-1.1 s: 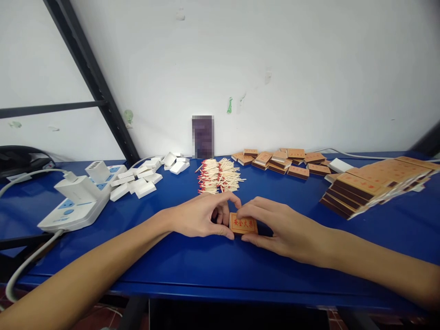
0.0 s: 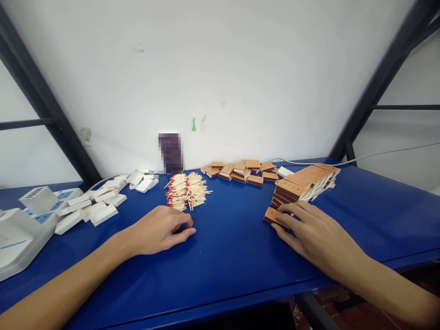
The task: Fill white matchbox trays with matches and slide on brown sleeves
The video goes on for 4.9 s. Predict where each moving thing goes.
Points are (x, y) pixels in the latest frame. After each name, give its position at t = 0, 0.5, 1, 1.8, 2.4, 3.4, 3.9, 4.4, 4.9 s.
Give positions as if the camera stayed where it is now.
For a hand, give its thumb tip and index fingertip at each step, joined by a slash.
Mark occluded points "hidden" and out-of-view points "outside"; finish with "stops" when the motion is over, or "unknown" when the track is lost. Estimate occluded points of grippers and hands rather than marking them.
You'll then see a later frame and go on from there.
brown matchbox sleeve: (276, 217) (274, 209) (280, 206) stops
brown matchbox sleeve: hidden hidden hidden (251, 180) (212, 212) (203, 220) stops
white matchbox tray: hidden hidden hidden (147, 183) (152, 186) (155, 209) (136, 205) stops
red-tipped match: hidden hidden hidden (160, 225) (160, 225) (160, 225) (158, 222) (186, 221) (181, 236)
left hand: (194, 230)/(188, 233) (190, 221)/(185, 226) (187, 216)/(181, 222) (144, 186)/(149, 179) (145, 192)/(156, 181) (155, 198)/(160, 201) (166, 230)/(168, 227) (187, 225)/(185, 227) (166, 211)/(165, 214)
right hand: (275, 225)/(273, 223) (272, 212)/(282, 217) (273, 202)/(273, 202) (251, 187)/(252, 181) (222, 221)/(213, 212) (214, 234)/(194, 220) (200, 247)/(194, 239) (194, 225)/(197, 226) (201, 230)/(205, 234)

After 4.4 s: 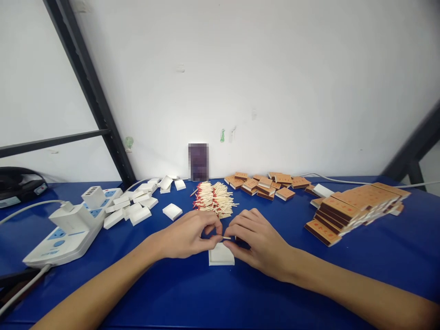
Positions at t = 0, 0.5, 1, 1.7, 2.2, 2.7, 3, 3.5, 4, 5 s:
red-tipped match: (226, 238) (222, 253) (222, 253) hidden hidden hidden hidden hidden hidden hidden
red-tipped match: hidden hidden (222, 238) (219, 253) hidden hidden hidden hidden hidden hidden
red-tipped match: hidden hidden hidden (205, 226) (215, 233) (219, 256) hidden hidden hidden hidden
left hand: (219, 238)/(216, 239) (196, 219)/(194, 221) (213, 239)/(214, 241) (201, 222)/(200, 225) (210, 242)/(210, 234) (203, 241)/(200, 241) (220, 239)/(216, 241) (203, 240)/(200, 243) (200, 230)/(200, 232) (197, 251)/(195, 247)
right hand: (226, 239)/(228, 240) (233, 246)/(237, 251) (228, 247)/(229, 241) (232, 241)/(232, 243) (222, 235)/(225, 240) (228, 241)/(226, 240) (234, 228)/(230, 228) (234, 238)/(227, 236) (223, 224)/(222, 227) (229, 243)/(241, 249)

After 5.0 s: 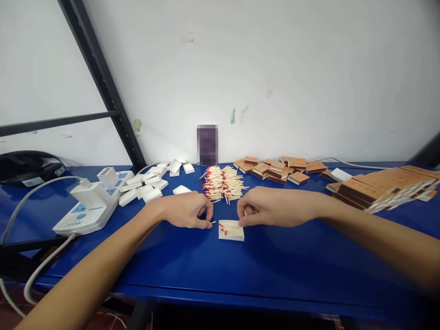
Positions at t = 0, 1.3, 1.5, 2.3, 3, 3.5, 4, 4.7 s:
left hand: (208, 227)/(206, 224) (209, 207)/(206, 208) (213, 206)/(209, 209) (209, 192)/(204, 195) (207, 200)/(204, 202) (208, 193)/(205, 193) (221, 227)/(218, 224) (213, 203)/(225, 205)
right hand: (241, 219)/(253, 225) (233, 214)/(240, 218) (236, 212)/(244, 216) (237, 201)/(242, 205) (242, 215)/(248, 220) (257, 208)/(253, 206) (245, 199)/(248, 203) (238, 207)/(225, 208)

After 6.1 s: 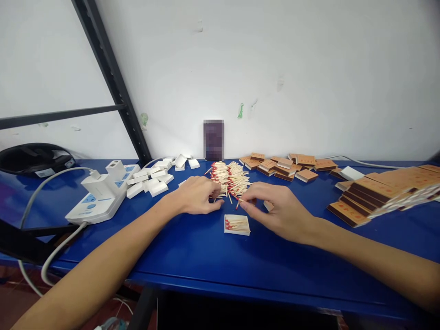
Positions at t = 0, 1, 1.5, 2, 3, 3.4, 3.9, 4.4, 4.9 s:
left hand: (221, 203)/(212, 202) (239, 202)/(236, 205) (234, 205)/(231, 207) (241, 206)/(231, 208) (217, 198)/(217, 199) (227, 203)/(225, 207) (222, 200)/(223, 201) (216, 197)/(213, 198) (243, 206)/(240, 211)
right hand: (242, 204)/(241, 210) (243, 196)/(244, 201) (247, 201)/(249, 205) (248, 202)/(252, 209) (247, 213)/(250, 218) (229, 200)/(235, 205) (251, 204)/(255, 209) (250, 193)/(257, 200) (255, 196)/(258, 203)

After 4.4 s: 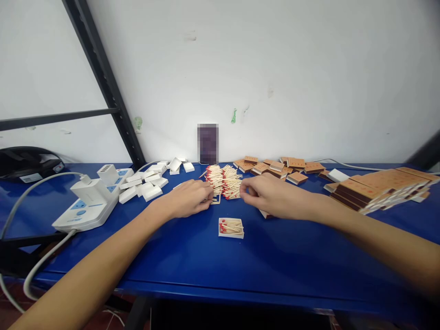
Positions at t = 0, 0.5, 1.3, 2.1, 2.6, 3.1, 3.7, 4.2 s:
white matchbox tray: (231, 227) (231, 227) (231, 227) (233, 231) (232, 238) stops
small bunch of matches: hidden hidden hidden (212, 202) (214, 207) (215, 211) (215, 214) (212, 213)
left hand: (210, 201)/(207, 202) (237, 210)/(234, 214) (210, 192)/(203, 199) (204, 203)/(201, 202) (206, 208)/(205, 209) (198, 212)/(207, 205) (210, 217)/(206, 215) (201, 217)/(206, 216)
right hand: (243, 197)/(250, 204) (249, 199)/(252, 207) (243, 235)/(237, 228) (246, 244)/(237, 236) (245, 245)/(234, 242) (245, 245)/(234, 240) (237, 229)/(232, 216) (236, 215)/(231, 209)

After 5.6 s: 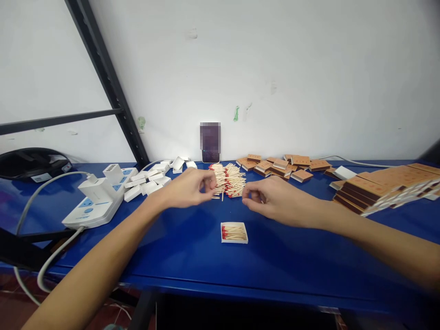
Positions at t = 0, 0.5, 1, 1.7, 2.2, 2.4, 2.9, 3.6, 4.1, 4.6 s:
red-tipped match: hidden (214, 197) (218, 206) hidden hidden hidden hidden hidden hidden hidden
red-tipped match: hidden hidden hidden hidden (214, 198) (214, 199) (220, 206) hidden hidden hidden
left hand: (215, 199)/(213, 196) (209, 198)/(208, 198) (205, 198)/(206, 200) (204, 196)/(205, 199) (208, 199)/(207, 202) (214, 204)/(207, 203) (212, 210)/(210, 211) (222, 226)/(217, 224) (229, 235)/(213, 230) (229, 226)/(214, 227)
right hand: (246, 202)/(249, 209) (221, 198)/(222, 201) (232, 208)/(234, 212) (227, 195)/(232, 199) (232, 197)/(235, 201) (240, 209)/(243, 214) (250, 205)/(254, 211) (246, 241)/(241, 231) (243, 223)/(230, 224) (245, 229)/(231, 226)

